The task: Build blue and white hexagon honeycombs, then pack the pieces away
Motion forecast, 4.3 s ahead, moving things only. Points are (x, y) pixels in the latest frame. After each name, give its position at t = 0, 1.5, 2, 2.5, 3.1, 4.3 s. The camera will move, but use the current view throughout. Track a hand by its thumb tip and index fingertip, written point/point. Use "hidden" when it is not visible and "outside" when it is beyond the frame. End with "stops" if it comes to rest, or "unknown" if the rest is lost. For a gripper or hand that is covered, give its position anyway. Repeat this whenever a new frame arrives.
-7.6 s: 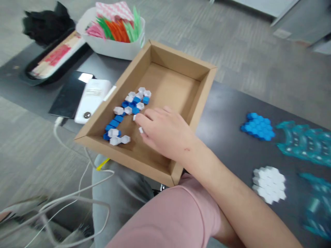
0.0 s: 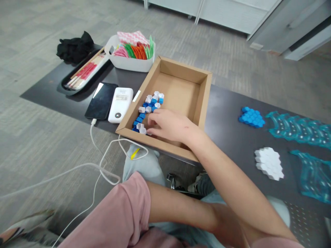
blue hexagon piece: hidden (148, 117) (180, 132) (171, 127) (268, 110) (261, 113)
right hand: (150, 128)/(150, 125) (152, 117)/(149, 119) (198, 122)/(189, 120) (171, 126)/(168, 124) (265, 112)/(254, 106) (262, 112)/(255, 110)

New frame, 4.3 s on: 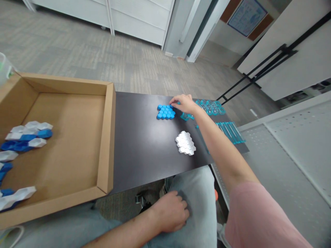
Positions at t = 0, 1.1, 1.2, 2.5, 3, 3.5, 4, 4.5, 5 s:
blue hexagon piece: hidden hidden hidden outside (13, 177) (104, 107) (152, 111) (153, 110) (155, 110)
right hand: (172, 105)/(169, 105) (171, 105)/(169, 106) (171, 105)/(169, 106) (12, 175)/outside (7, 184)/(2, 180) (103, 114)/(98, 104) (153, 113)/(150, 110) (151, 108)/(152, 107) unknown

